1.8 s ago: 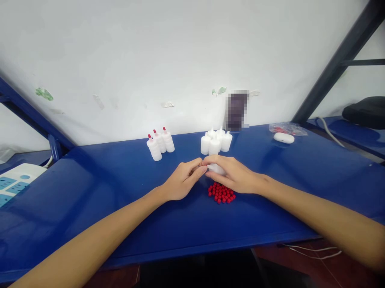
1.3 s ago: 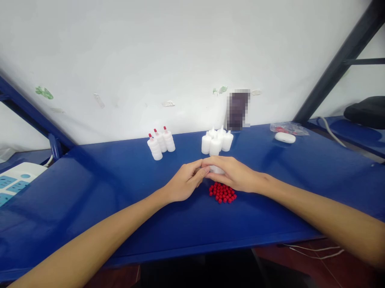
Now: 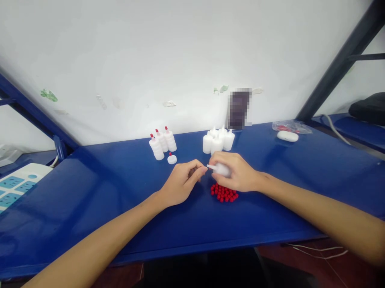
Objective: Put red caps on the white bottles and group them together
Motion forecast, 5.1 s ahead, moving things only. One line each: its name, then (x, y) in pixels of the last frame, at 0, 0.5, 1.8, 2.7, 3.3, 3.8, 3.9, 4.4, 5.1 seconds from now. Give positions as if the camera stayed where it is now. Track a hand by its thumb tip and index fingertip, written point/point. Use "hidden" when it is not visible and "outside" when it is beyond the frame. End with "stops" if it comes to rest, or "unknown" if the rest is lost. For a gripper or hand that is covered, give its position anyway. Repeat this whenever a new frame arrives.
stack of white nozzle lids: (221, 170) (219, 176) (224, 163) (224, 176) (225, 172) (227, 170) (226, 169) (227, 175) (229, 166)
left hand: (207, 169)/(204, 179) (211, 174)/(206, 183) (173, 147)/(163, 160) (213, 171)/(209, 169) (180, 149)/(183, 147) (166, 155)/(168, 151) (167, 153)/(167, 151) (172, 156)/(171, 153) (184, 165)/(181, 156)
right hand: (215, 175)/(212, 170) (213, 180)/(198, 175) (220, 165)/(211, 160) (215, 179)/(207, 166) (215, 175)/(207, 169) (217, 172)/(210, 165) (217, 171)/(209, 164) (219, 175)/(210, 171) (218, 168)/(211, 160)

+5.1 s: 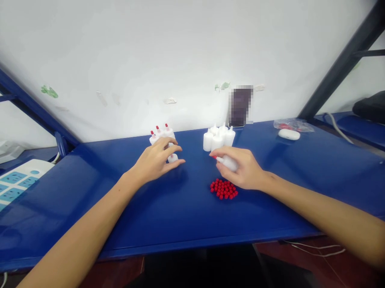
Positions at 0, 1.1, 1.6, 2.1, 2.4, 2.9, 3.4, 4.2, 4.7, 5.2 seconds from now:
stack of white nozzle lids: (229, 163) (228, 163) (226, 162) (226, 162) (224, 162) (220, 161) hidden hidden hidden hidden
left hand: (183, 163)/(181, 153) (173, 146)/(165, 152) (174, 149)/(173, 151) (219, 198)/(210, 183) (214, 192)/(205, 188) (213, 188)/(206, 188) (208, 171)/(199, 180) (216, 177)/(209, 179) (216, 181)/(213, 180) (170, 138)/(167, 152)
right hand: (217, 165)/(211, 157) (221, 164)/(215, 166) (219, 164)/(222, 170) (220, 162)/(225, 171) (218, 161)/(223, 170) (214, 161)/(219, 170) (210, 165)/(211, 170) (214, 176)/(223, 182) (216, 179)/(221, 185) (213, 156)/(218, 163)

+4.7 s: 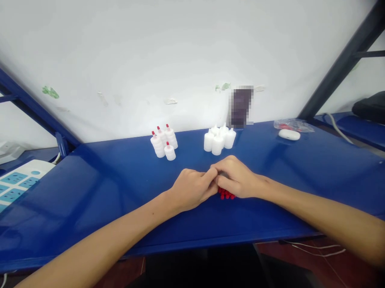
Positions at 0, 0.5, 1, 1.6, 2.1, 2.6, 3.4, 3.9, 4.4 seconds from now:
stack of white nozzle lids: hidden hidden (239, 156) (219, 156) (216, 166) (215, 164) (167, 139) (166, 139) hidden
white nozzle lid with red cap: hidden (176, 137) (167, 145) (168, 145) (168, 145) (168, 145) hidden hidden hidden
left hand: (217, 182)/(214, 180) (171, 139)/(168, 152) (166, 139)/(160, 150) (190, 152)/(188, 156) (207, 169)/(214, 164) (209, 170)/(212, 167) (167, 136)/(165, 138) (160, 134)/(160, 132) (183, 161)/(175, 169)
right hand: (217, 179)/(222, 185) (214, 156)/(219, 163) (226, 155)/(226, 156) (212, 158)/(204, 159) (208, 171)/(207, 172) (208, 170)/(201, 161) (212, 158)/(212, 165) (215, 159)/(210, 158) (223, 149)/(219, 135)

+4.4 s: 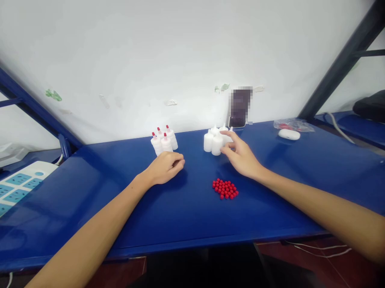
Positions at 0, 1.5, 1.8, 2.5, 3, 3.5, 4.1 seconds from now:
stack of white nozzle lids: (217, 145) (223, 152) (223, 153) (221, 155) (220, 160) (222, 164) hidden
left hand: (183, 162)/(175, 170) (216, 212)/(222, 222) (208, 189)/(204, 181) (214, 187)/(208, 184) (210, 172)/(201, 178) (210, 169)/(208, 172) (213, 168)/(210, 175)
right hand: (223, 149)/(219, 135) (213, 157)/(208, 156) (213, 157)/(208, 157) (213, 158)/(209, 158) (214, 162)/(209, 162) (209, 169)/(218, 171) (209, 166)/(218, 171)

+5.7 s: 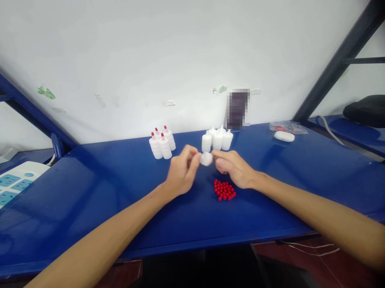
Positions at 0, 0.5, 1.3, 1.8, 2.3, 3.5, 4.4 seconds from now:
white nozzle lid with red cap: (206, 159) (189, 157) stops
left hand: (198, 156)/(197, 160) (192, 151)/(182, 156) (214, 186)/(219, 183) (214, 187)/(221, 182) (215, 186)/(221, 184) (211, 172)/(217, 170) (215, 170)/(216, 167)
right hand: (214, 161)/(214, 169) (215, 162)/(223, 173) (215, 156)/(213, 164) (216, 158)/(222, 168) (215, 153)/(225, 168) (209, 176)/(220, 176) (210, 171)/(201, 153)

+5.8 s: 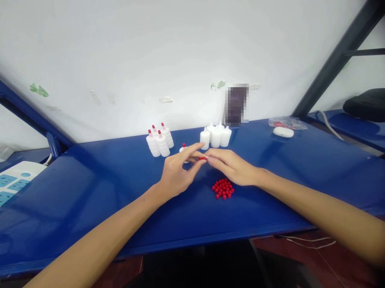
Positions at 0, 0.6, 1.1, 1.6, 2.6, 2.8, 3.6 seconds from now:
stack of white nozzle lids: hidden hidden hidden (218, 154) (220, 150) (220, 149) (182, 140)
left hand: (203, 162)/(204, 143) (206, 168)/(214, 166) (181, 140)/(181, 137) (185, 145)/(182, 132) (209, 172)/(215, 167) (207, 173)/(198, 180) (200, 175)/(187, 181)
right hand: (208, 160)/(207, 166) (206, 165)/(212, 173) (210, 155)/(206, 149) (211, 159)/(206, 155) (211, 162)/(207, 164) (216, 149)/(214, 150) (181, 133)/(182, 135)

